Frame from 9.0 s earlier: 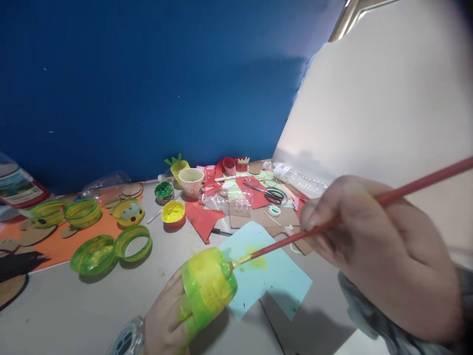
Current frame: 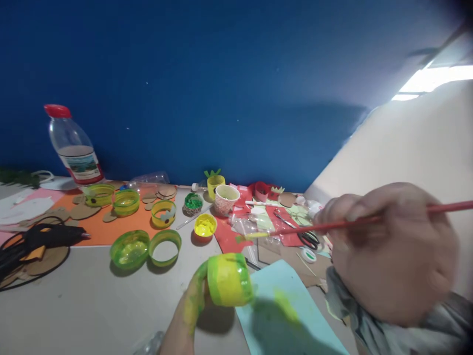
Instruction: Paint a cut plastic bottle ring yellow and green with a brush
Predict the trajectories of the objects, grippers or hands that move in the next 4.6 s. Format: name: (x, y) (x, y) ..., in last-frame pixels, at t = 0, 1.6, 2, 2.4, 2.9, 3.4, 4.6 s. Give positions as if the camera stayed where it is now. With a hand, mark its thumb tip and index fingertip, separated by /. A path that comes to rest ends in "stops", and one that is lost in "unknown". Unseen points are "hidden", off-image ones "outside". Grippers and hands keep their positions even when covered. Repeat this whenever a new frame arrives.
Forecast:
yellow and green painted plastic bottle piece: (229, 280) hidden hidden hidden (222, 267) (224, 268) (218, 284)
red-handled paintbrush: (347, 223) hidden hidden hidden (318, 260) (270, 290) (204, 174)

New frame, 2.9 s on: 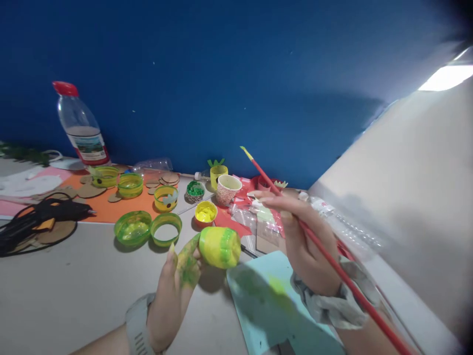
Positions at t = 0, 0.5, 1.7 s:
yellow and green painted plastic bottle piece: (220, 248) (221, 247) (214, 261)
red-handled paintbrush: (314, 238) (264, 268) (207, 159)
left hand: (176, 239)/(198, 242) (179, 235)/(203, 239) (193, 276)/(220, 251)
right hand: (283, 211)/(264, 202) (257, 280)/(242, 265) (189, 162)/(197, 175)

